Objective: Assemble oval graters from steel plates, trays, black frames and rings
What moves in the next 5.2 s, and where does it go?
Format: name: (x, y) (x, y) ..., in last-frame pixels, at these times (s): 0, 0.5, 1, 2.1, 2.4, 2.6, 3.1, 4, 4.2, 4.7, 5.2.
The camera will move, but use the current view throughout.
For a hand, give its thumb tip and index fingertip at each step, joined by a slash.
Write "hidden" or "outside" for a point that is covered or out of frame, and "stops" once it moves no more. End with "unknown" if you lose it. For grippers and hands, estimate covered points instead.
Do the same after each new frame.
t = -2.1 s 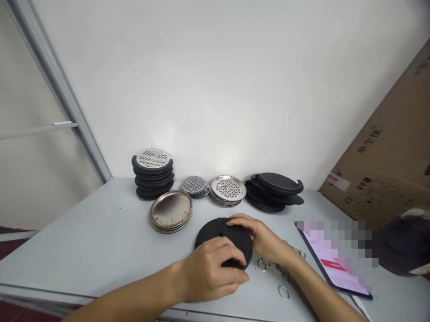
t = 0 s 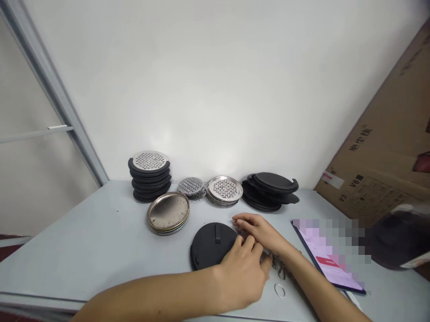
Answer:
small metal ring: (258, 265) (258, 265) (260, 264) (249, 234) (247, 232) (245, 230) (245, 225) (222, 247) (221, 243) (220, 237) (217, 233)
metal hook clip: hidden (265, 283) (258, 272) hidden hidden hidden (268, 273) (220, 241) (219, 240) (219, 234) (218, 232)
left hand: (271, 275)/(268, 258) (262, 302)/(258, 291) (262, 302)/(254, 291) (265, 299)/(259, 296) (266, 296)/(265, 291) (264, 299)/(266, 287) (262, 283)/(271, 277) (224, 244)/(224, 243) (225, 245)/(225, 240) (220, 257)/(225, 234) (222, 241)/(220, 235)
right hand: (237, 221)/(231, 220) (244, 233)/(239, 232) (266, 267)/(256, 257) (252, 234)/(257, 237) (250, 233)/(252, 233) (249, 231)/(249, 230) (246, 227)/(245, 226) (224, 245)/(222, 253) (224, 244)/(223, 255) (224, 238)/(222, 245) (222, 232)/(217, 241)

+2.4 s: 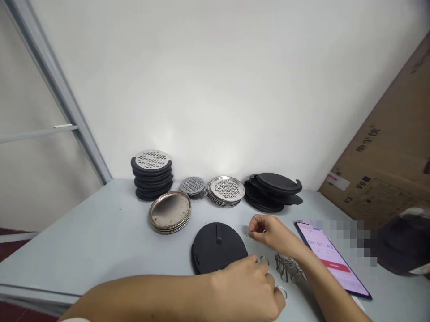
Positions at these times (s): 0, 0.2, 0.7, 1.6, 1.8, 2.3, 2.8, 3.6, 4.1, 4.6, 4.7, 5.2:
small metal ring: (248, 233) (246, 230) (246, 226) (223, 247) (222, 243) (221, 236) (219, 233) (220, 228) (220, 229) (217, 227) stops
metal hook clip: hidden hidden (269, 274) (221, 241) (220, 239) (220, 234) (219, 231) (221, 227) stops
left hand: (267, 296)/(266, 292) (265, 300)/(267, 287) (263, 283)/(272, 277) (225, 244)/(225, 243) (226, 245)/(226, 240) (221, 256)/(226, 234) (223, 241)/(222, 234) (222, 238)/(223, 231) (223, 238)/(225, 228) (219, 230)/(217, 225) (219, 228)/(217, 224) (218, 228)/(220, 227)
right hand: (252, 233)/(253, 233) (250, 231)/(250, 230) (248, 227)/(246, 226) (225, 245)/(223, 253) (225, 244)/(224, 254) (225, 237)/(223, 245) (223, 232)/(218, 241) (225, 227)/(219, 232) (224, 228)/(219, 234) (225, 227)/(220, 228) (226, 225)/(222, 225) (226, 227)/(221, 223)

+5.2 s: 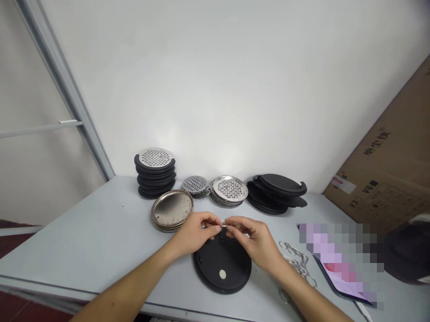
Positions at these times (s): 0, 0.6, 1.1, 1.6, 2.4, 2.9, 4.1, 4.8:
metal hook clip: (226, 225) (223, 227) (225, 222) (224, 226) (223, 229) (225, 224) (231, 223) (234, 233)
left hand: (222, 228)/(223, 228) (222, 226)/(221, 232) (221, 225)/(220, 221) (219, 223)/(222, 226) (217, 222)/(222, 226) (220, 217)/(219, 227) (214, 226)/(221, 221) (212, 226)/(220, 225)
right hand: (230, 228)/(225, 224) (229, 232)/(219, 231) (231, 227)/(226, 231) (227, 231)/(223, 240) (226, 230)/(223, 243) (226, 227)/(228, 240) (230, 223)/(228, 227) (226, 230)/(216, 228)

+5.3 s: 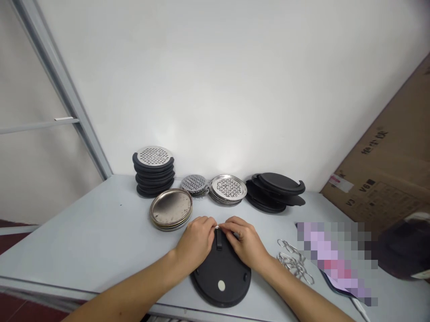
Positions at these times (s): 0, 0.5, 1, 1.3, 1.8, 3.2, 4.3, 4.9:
perforated steel grater with black frame: (221, 267) (221, 268) (222, 268) (222, 268) (221, 268) (221, 266) (232, 272) (244, 255)
small metal ring: (216, 227) (219, 227) hidden hidden hidden (223, 224) (225, 220) (215, 213)
metal hook clip: (234, 233) (235, 234) (233, 235) (233, 235) (232, 234) (225, 218) (222, 211) (214, 206)
left hand: (212, 228)/(218, 230) (210, 229)/(216, 234) (212, 230)/(219, 232) (213, 229)/(220, 232) (217, 229)/(224, 231) (224, 223)/(228, 225) (221, 204)/(226, 215) (214, 199)/(218, 207)
right hand: (227, 230)/(215, 227) (225, 229)/(218, 234) (227, 232)/(219, 236) (227, 233)/(220, 238) (229, 232)/(227, 240) (226, 219)/(225, 212) (228, 210)/(219, 226) (227, 222)/(220, 237)

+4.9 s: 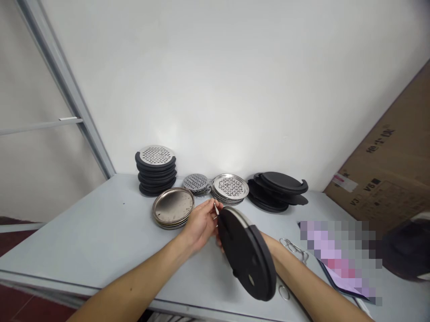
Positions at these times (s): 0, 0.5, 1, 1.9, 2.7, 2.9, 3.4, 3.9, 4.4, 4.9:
perforated steel grater with black frame: (246, 253) (228, 267) (220, 266) (224, 269) (228, 263) (228, 258) (228, 253) (228, 254) (227, 250) hidden
small metal ring: (217, 211) (221, 216) (219, 219) (220, 221) (224, 215) (226, 211) (228, 209) (228, 212) (228, 207) hidden
metal hook clip: (216, 205) (221, 211) (220, 212) (220, 216) (224, 210) (226, 206) (228, 205) (228, 207) (229, 203) hidden
left hand: (216, 198)/(219, 205) (223, 203)/(225, 211) (225, 207)/(225, 210) (224, 210)/(225, 213) (222, 206)/(227, 212) (223, 222)/(226, 211) (225, 235)/(230, 213) (226, 242)/(232, 225) (226, 234)/(231, 215) (190, 202)/(194, 188)
right hand: (228, 220)/(222, 236) (230, 235)/(229, 244) (226, 241)/(221, 243) (223, 238)/(217, 223) (229, 228)/(221, 211) (230, 224)/(224, 209) (230, 222)/(225, 205) (229, 226)/(224, 207) (231, 218)/(225, 202) (239, 205)/(226, 201)

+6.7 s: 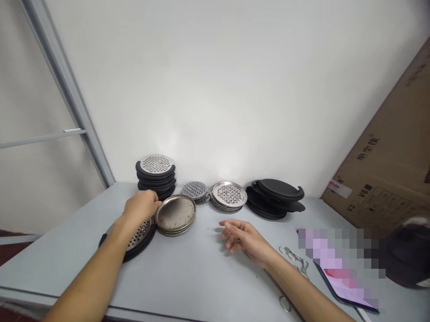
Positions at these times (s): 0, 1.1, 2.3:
shallow steel tray: (175, 213) (176, 207) (221, 264)
left hand: (157, 202)/(155, 204) (158, 197)/(161, 196) (200, 239)/(204, 240)
right hand: (225, 223)/(219, 226) (223, 229)/(219, 231) (239, 239)/(230, 239)

